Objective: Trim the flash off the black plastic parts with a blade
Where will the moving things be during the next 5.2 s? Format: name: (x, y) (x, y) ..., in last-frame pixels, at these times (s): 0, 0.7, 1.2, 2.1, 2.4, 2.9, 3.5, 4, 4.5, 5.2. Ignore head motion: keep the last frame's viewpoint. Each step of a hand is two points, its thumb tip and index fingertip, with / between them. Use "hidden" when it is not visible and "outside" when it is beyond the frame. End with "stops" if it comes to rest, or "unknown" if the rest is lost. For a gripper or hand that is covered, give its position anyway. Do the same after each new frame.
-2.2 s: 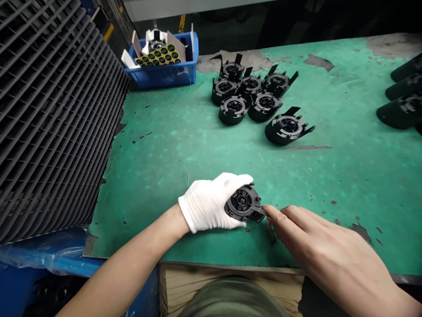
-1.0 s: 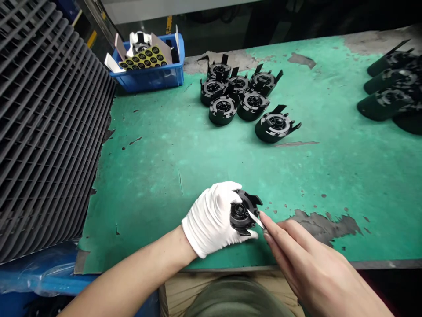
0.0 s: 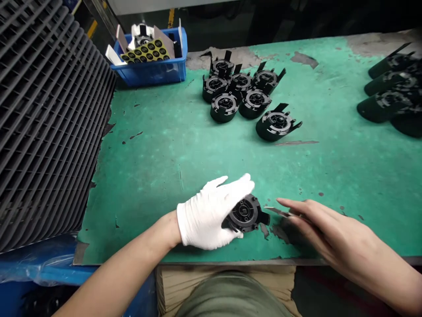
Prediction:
slim metal trimming knife: (281, 212) (269, 211) (267, 210) (264, 209) (284, 222) (257, 223) (260, 224) (264, 229) (281, 210) (267, 206)
left hand: (243, 234)/(255, 186) (249, 241)/(254, 183) (248, 242)/(255, 184) (255, 244)/(254, 190) (272, 252)/(235, 208) (265, 237)/(245, 212) (257, 227)/(243, 214) (253, 220)/(246, 202) (266, 253)/(256, 185) (258, 240)/(255, 188)
right hand: (295, 220)/(274, 203) (297, 213)/(260, 202) (296, 209)/(261, 208) (282, 201)/(256, 203) (297, 229)/(276, 202) (286, 252)/(259, 214) (282, 247)/(255, 218) (280, 246)/(259, 214) (295, 216)/(270, 203) (291, 197)/(254, 200)

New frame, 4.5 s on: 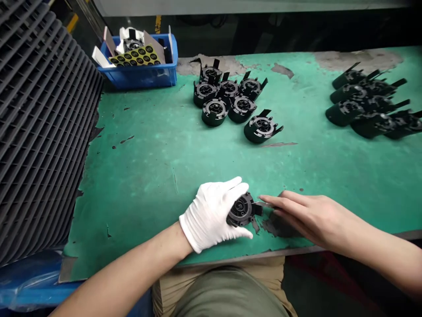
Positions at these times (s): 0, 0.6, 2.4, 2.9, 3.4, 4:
round black plastic part with tabs: (241, 209) (240, 209) (241, 176) (147, 127) (123, 96) (123, 96)
round black plastic part with tabs: (214, 112) (214, 112) (214, 112) (214, 112) (214, 112) (222, 144)
slim metal trimming knife: (268, 206) (256, 203) hidden hidden (304, 144) (290, 189)
left hand: (257, 247)/(247, 185) (250, 235)/(246, 187) (230, 188)/(249, 162) (164, 136)/(142, 123) (171, 108)/(162, 96) (218, 156)/(208, 149)
right hand: (280, 210)/(259, 200) (276, 194)/(244, 198) unknown

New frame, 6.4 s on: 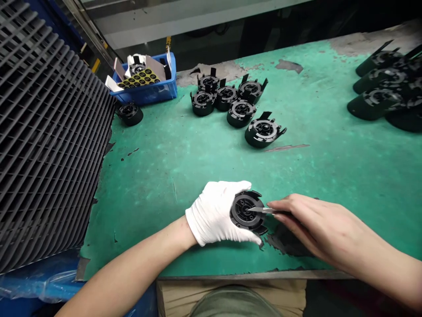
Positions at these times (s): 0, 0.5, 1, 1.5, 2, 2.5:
left hand: (269, 252)/(253, 193) (272, 257)/(255, 198) (273, 254)/(252, 205) (275, 256)/(253, 203) (272, 256)/(256, 199) (273, 256)/(257, 199)
right hand: (277, 216)/(271, 211) (272, 211)/(269, 209) (271, 208)/(266, 208) (272, 206)/(276, 214) (274, 211)/(268, 210) (284, 212)/(273, 221)

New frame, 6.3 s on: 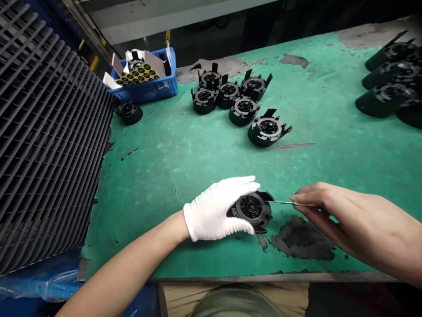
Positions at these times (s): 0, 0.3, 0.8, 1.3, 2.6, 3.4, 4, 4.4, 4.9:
slim metal trimming knife: hidden (293, 202) (268, 205) (266, 203) (265, 202) (264, 199) (266, 204) stops
left hand: (262, 240)/(258, 186) (243, 197)/(244, 182) (266, 259)/(253, 194) (262, 257)/(257, 190) (262, 254)/(256, 190) (265, 254)/(259, 196) (266, 251)/(256, 198) (261, 252)/(255, 192) (260, 252)/(256, 191)

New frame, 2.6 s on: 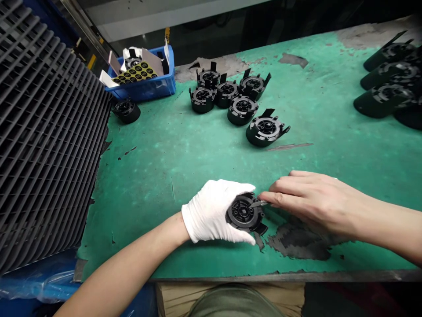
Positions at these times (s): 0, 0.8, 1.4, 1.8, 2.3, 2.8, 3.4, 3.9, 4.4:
right hand: (283, 195)/(257, 198) (278, 188)/(248, 195) (281, 194)/(250, 201) (286, 194)/(261, 198) (284, 194)/(257, 197) (283, 194)/(259, 196) (283, 193)/(254, 196) (288, 194)/(250, 195) (297, 209)/(262, 198)

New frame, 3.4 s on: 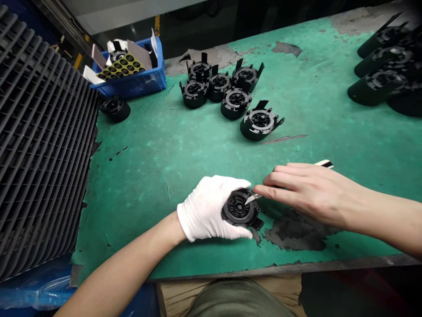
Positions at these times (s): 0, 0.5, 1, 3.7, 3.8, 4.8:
slim metal trimming knife: (257, 196) (258, 198) (262, 202) (261, 210) (262, 209) (257, 198)
right hand: (279, 187)/(250, 191) (283, 187)/(245, 190) (293, 202)/(258, 193) (306, 225)/(264, 204) (303, 218)/(266, 201) (271, 191)/(247, 197)

